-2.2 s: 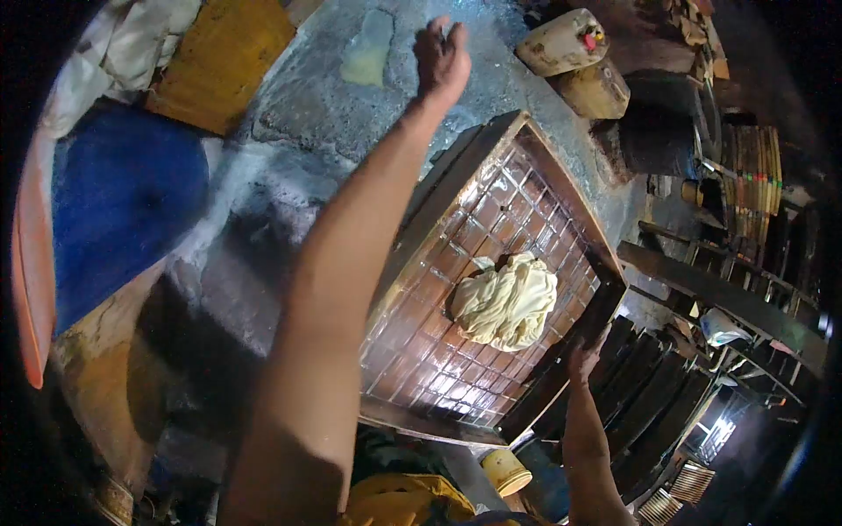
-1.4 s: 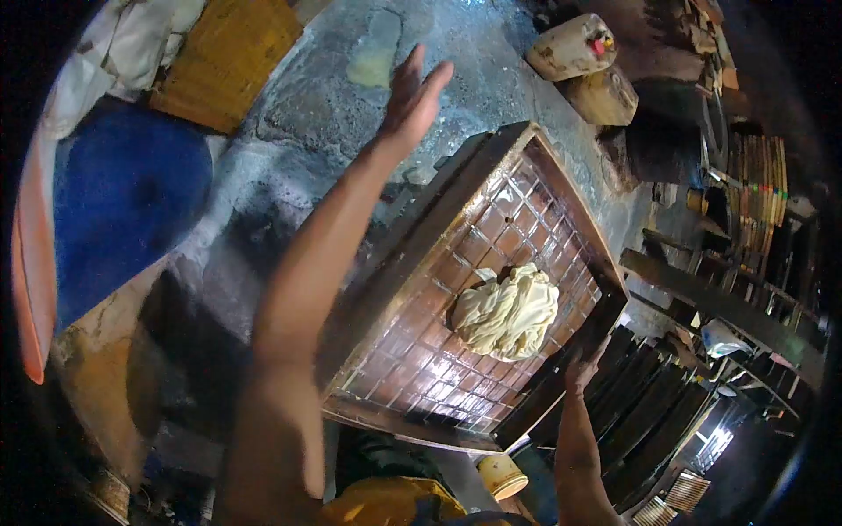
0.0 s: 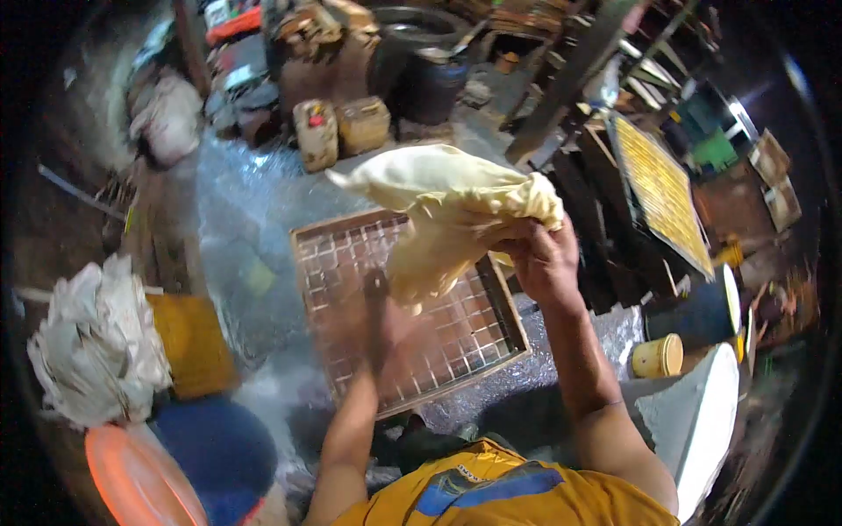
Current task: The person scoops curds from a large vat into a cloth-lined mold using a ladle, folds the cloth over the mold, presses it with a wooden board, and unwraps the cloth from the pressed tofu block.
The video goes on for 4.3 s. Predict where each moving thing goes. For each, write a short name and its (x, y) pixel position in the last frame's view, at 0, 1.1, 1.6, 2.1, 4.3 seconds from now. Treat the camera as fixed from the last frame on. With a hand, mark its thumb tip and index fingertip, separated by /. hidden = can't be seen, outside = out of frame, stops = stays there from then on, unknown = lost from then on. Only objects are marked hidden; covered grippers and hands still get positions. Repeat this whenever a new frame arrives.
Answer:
cream cheesecloth: (447, 210) (635, 357) (623, 398) (649, 368) (612, 358)
left hand: (424, 317)/(404, 284) (684, 384)/(683, 372) (647, 428)/(647, 405) (670, 409)/(667, 395) (655, 419)/(652, 399)
right hand: (528, 217)/(519, 190) (669, 408)/(683, 404) (674, 410)/(690, 397) (670, 429)/(669, 412) (596, 416)/(618, 398)

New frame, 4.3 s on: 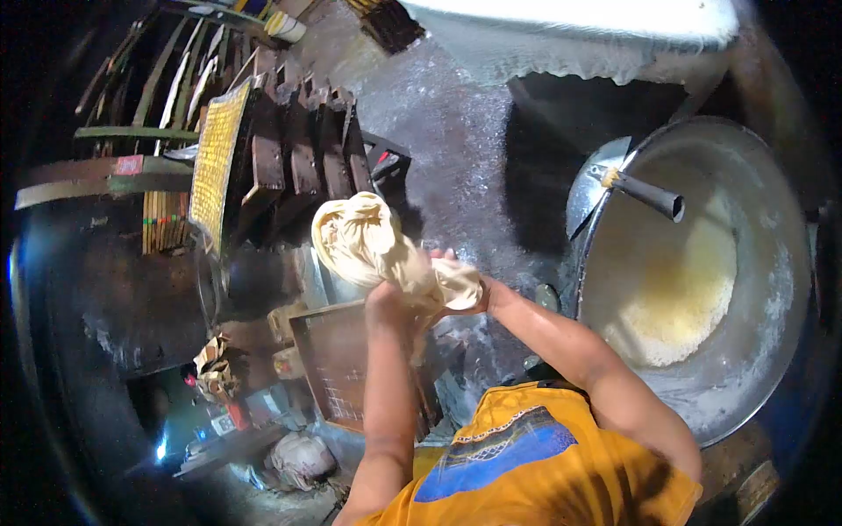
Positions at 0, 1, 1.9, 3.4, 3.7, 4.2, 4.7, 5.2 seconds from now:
cream cheesecloth: (382, 252) (398, 273) (302, 460) (282, 504) (247, 497) (245, 445) (250, 471) (317, 486)
left hand: (393, 284)/(399, 238) (418, 310)/(403, 283) (279, 444)/(289, 430) outside/(204, 500) outside/(156, 522) outside/(149, 507) outside/(175, 510) outside
right hand: (427, 305)/(411, 271) (413, 201)/(405, 200) (209, 464)/(201, 460) (211, 520)/(186, 492) (299, 503)/(252, 477) (296, 506)/(284, 491) (382, 401)/(372, 389) (416, 233)/(404, 220)

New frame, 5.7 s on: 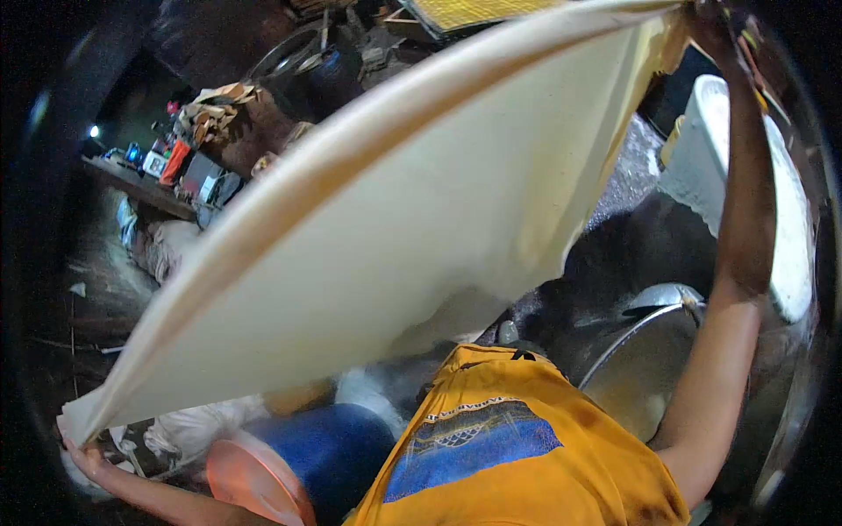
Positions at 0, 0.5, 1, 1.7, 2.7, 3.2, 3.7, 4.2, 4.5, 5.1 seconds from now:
cream cheesecloth: (395, 230) (407, 320) (401, 319) (272, 208) (336, 216) (383, 253) (385, 249) (384, 236) (384, 241) (392, 257)
left hand: (68, 419)/(72, 410) (137, 428)/(141, 426) (190, 459)/(184, 453) unknown
right hand: (642, 31)/(636, 11) (645, 84)/(624, 50) (658, 26)/(643, 11) unknown

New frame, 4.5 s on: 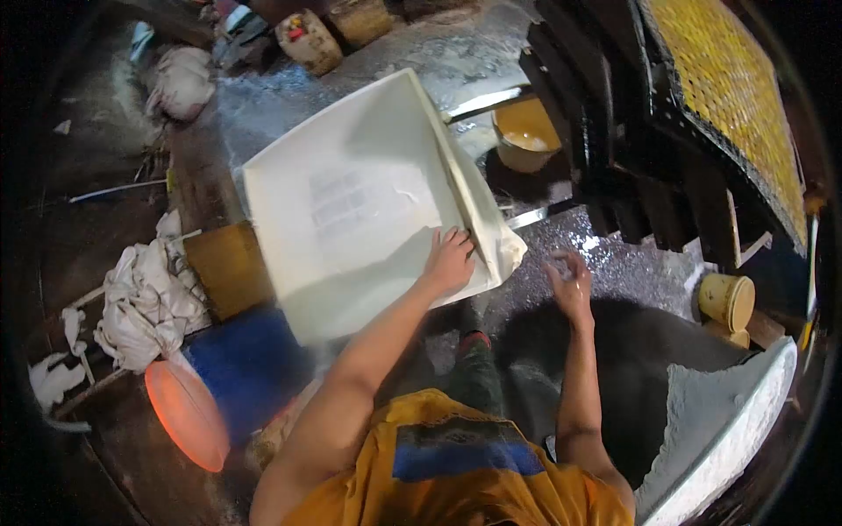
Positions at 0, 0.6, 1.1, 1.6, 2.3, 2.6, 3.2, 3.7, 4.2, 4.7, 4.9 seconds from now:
cream cheesecloth: (375, 210) (382, 212) (346, 229) (370, 208) (414, 204) stops
large metal ladle: (579, 448) (579, 448) (579, 448) (579, 448) (579, 448) (618, 420) (566, 456) (547, 439) (552, 366) (494, 383) (483, 424)
left hand: (469, 259)/(469, 248) (281, 241)/(291, 239) (260, 255)/(260, 256) (286, 221)/(278, 208) (373, 243)/(370, 241) (473, 376)/(473, 372) (581, 430)/(593, 415) (577, 428)/(592, 413) (579, 430)/(589, 418) (573, 435)/(584, 422) (561, 438)/(569, 424)
right hand: (552, 267)/(558, 258) (363, 300)/(361, 283) (300, 234)/(297, 215) (369, 293)/(378, 290) (516, 365)/(526, 363) (623, 444)/(624, 443) (549, 469)/(546, 465) (525, 424)/(522, 428) (512, 394)/(514, 391) (462, 431)/(459, 430) (451, 474)/(451, 468)

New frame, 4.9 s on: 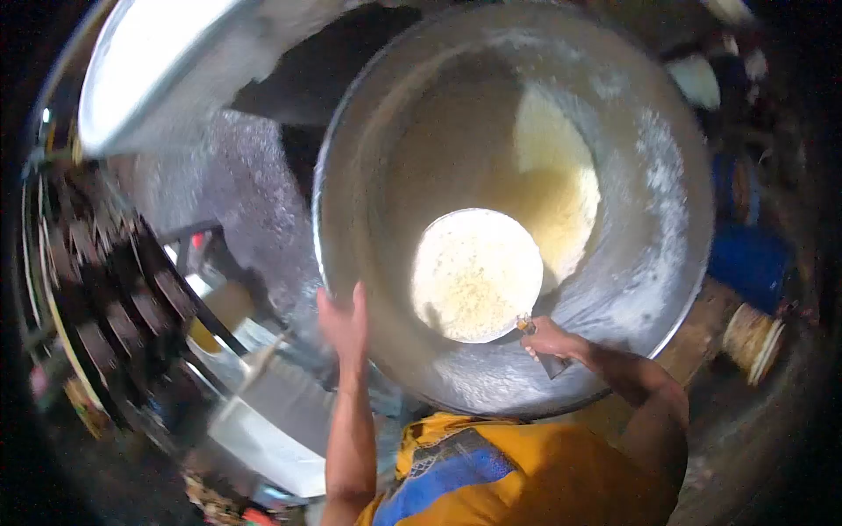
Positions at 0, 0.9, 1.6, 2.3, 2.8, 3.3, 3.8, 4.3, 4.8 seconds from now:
large metal ladle: (476, 276) (310, 411) (250, 433) (469, 129) (417, 246) (429, 288) (477, 283) (433, 272) (302, 423)
left hand: (357, 289)/(339, 281) (375, 467)/(379, 466) (387, 462)/(383, 454) (291, 390)/(271, 385) (307, 335)/(264, 320) (307, 350)/(264, 341) (351, 328)/(309, 317) (319, 407)/(304, 408) (382, 459)/(384, 460)
right hand: (523, 343)/(520, 339) (378, 458)/(379, 454) (289, 439)/(285, 433) (473, 247)/(485, 243) (478, 259)/(485, 253) (488, 319)/(488, 314) (539, 339)/(536, 332) (529, 384)/(532, 377) (356, 455)/(360, 452)

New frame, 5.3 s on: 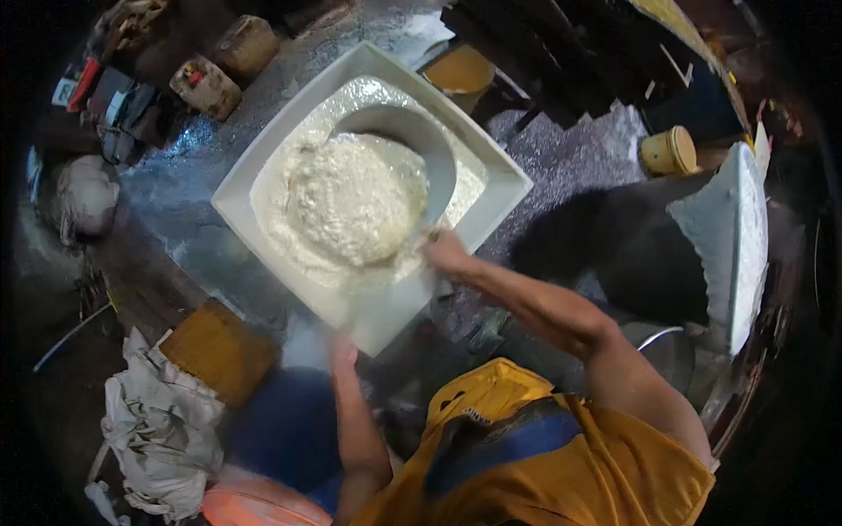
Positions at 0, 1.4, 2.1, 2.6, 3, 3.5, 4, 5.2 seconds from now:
large metal ladle: (388, 178) (548, 367) (628, 386) (634, 272) (450, 224) (477, 128) (724, 315) (591, 407)
left hand: (352, 326)/(341, 312) (658, 273)/(655, 243) (636, 290)/(632, 265) (469, 246)/(454, 244) (471, 305)/(478, 299) (444, 300)/(449, 289) (490, 221)/(474, 223) (643, 258)/(633, 229)
right hand: (424, 245)/(426, 247) (549, 335)/(547, 336) (596, 402)/(594, 402) (602, 351)/(601, 351) (489, 313)/(494, 324) (528, 212)/(540, 205) (675, 323)/(671, 327) (570, 393)/(567, 394)

